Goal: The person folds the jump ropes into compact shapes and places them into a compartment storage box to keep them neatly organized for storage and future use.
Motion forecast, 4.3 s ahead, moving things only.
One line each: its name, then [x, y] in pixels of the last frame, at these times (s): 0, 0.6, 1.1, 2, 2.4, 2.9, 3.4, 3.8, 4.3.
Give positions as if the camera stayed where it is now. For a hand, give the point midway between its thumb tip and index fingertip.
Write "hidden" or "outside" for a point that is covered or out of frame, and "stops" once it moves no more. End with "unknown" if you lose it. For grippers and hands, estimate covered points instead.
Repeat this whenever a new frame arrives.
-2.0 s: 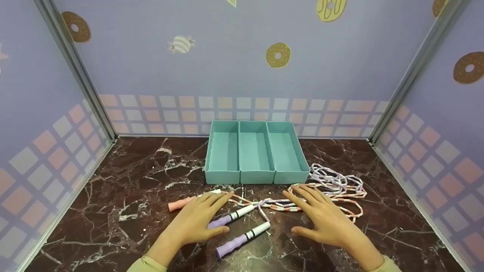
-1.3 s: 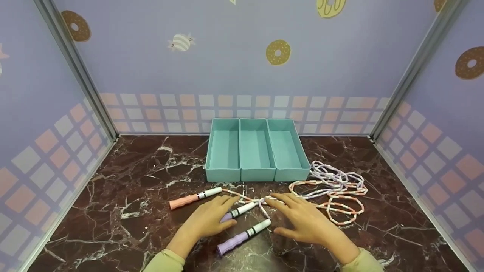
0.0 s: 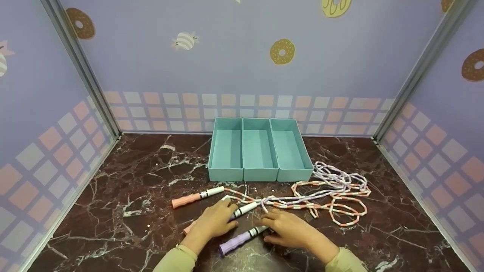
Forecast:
purple and white beaded jump rope: [263, 204] [265, 206] [266, 207] [258, 210] [257, 210] [256, 211] stops
left hand: [234, 213] [231, 213] [230, 214] [238, 217] [243, 221] [248, 221] [252, 224] stops
right hand: [257, 227] [263, 231] [265, 231] [269, 219] [267, 214] [265, 211] [266, 211] [264, 210] [260, 201]

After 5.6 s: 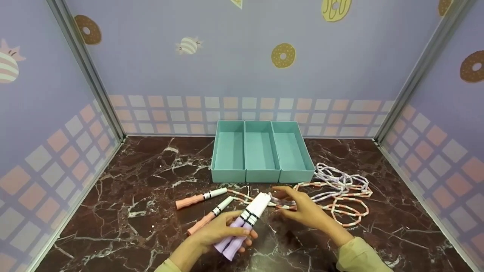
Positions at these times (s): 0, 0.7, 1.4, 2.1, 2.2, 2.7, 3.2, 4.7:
purple and white beaded jump rope: [255, 210] [237, 196] [234, 197] [245, 205] [247, 206] [252, 212] [253, 214] [256, 226]
left hand: [249, 224] [237, 207] [234, 206] [244, 216] [245, 218] [252, 223] [254, 225] [263, 226]
right hand: [273, 196] [276, 205] [279, 209] [273, 215] [272, 216] [263, 220] [261, 219] [258, 223]

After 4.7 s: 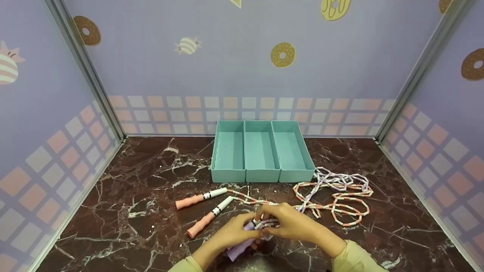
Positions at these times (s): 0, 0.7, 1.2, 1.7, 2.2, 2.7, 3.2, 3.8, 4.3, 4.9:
purple and white beaded jump rope: [256, 226] [261, 238] [268, 247] [268, 235] [267, 228] [262, 218] [256, 208] [251, 204] [247, 202] [248, 208]
left hand: [263, 226] [264, 241] [262, 253] [264, 242] [260, 230] [260, 216] [255, 208] [251, 203] [247, 202] [248, 208]
right hand: [257, 223] [262, 227] [259, 229] [262, 219] [265, 217] [268, 216] [263, 221] [262, 228] [267, 231] [265, 227]

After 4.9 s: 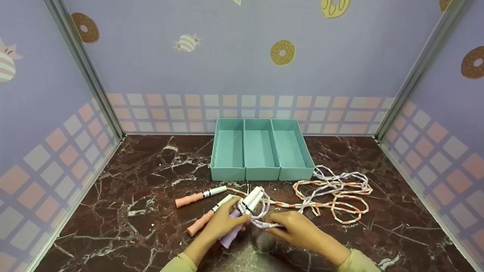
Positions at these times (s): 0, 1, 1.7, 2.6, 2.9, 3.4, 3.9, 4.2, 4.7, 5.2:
purple and white beaded jump rope: [248, 206] [256, 227] [260, 238] [266, 234] [266, 230] [265, 222] [257, 208] [255, 204] [255, 201] [244, 196]
left hand: [248, 206] [257, 230] [260, 238] [263, 236] [262, 229] [263, 218] [255, 207] [254, 201] [253, 197] [243, 191]
right hand: [265, 226] [262, 226] [261, 225] [266, 215] [265, 212] [268, 213] [268, 214] [264, 213] [268, 211] [268, 215]

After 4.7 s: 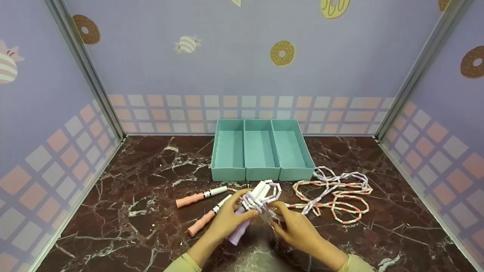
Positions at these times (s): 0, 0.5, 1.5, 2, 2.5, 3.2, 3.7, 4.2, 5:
purple and white beaded jump rope: [255, 201] [244, 196] [243, 199] [255, 218] [267, 239] [270, 230] [271, 225] [265, 213] [258, 206]
left hand: [254, 197] [243, 192] [241, 197] [255, 216] [258, 243] [267, 230] [268, 219] [264, 212] [256, 208]
right hand: [268, 211] [268, 215] [266, 223] [263, 215] [260, 212] [266, 203] [272, 207] [272, 208] [267, 214]

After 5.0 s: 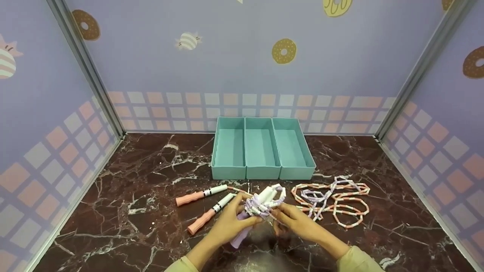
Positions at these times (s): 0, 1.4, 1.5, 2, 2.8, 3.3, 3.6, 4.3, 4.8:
purple and white beaded jump rope: [259, 205] [246, 196] [248, 198] [258, 213] [270, 233] [271, 228] [272, 228] [268, 213] [257, 200]
left hand: [256, 207] [243, 193] [245, 196] [257, 209] [262, 234] [265, 219] [269, 217] [263, 210] [253, 199]
right hand: [267, 213] [274, 222] [273, 221] [267, 210] [268, 204] stops

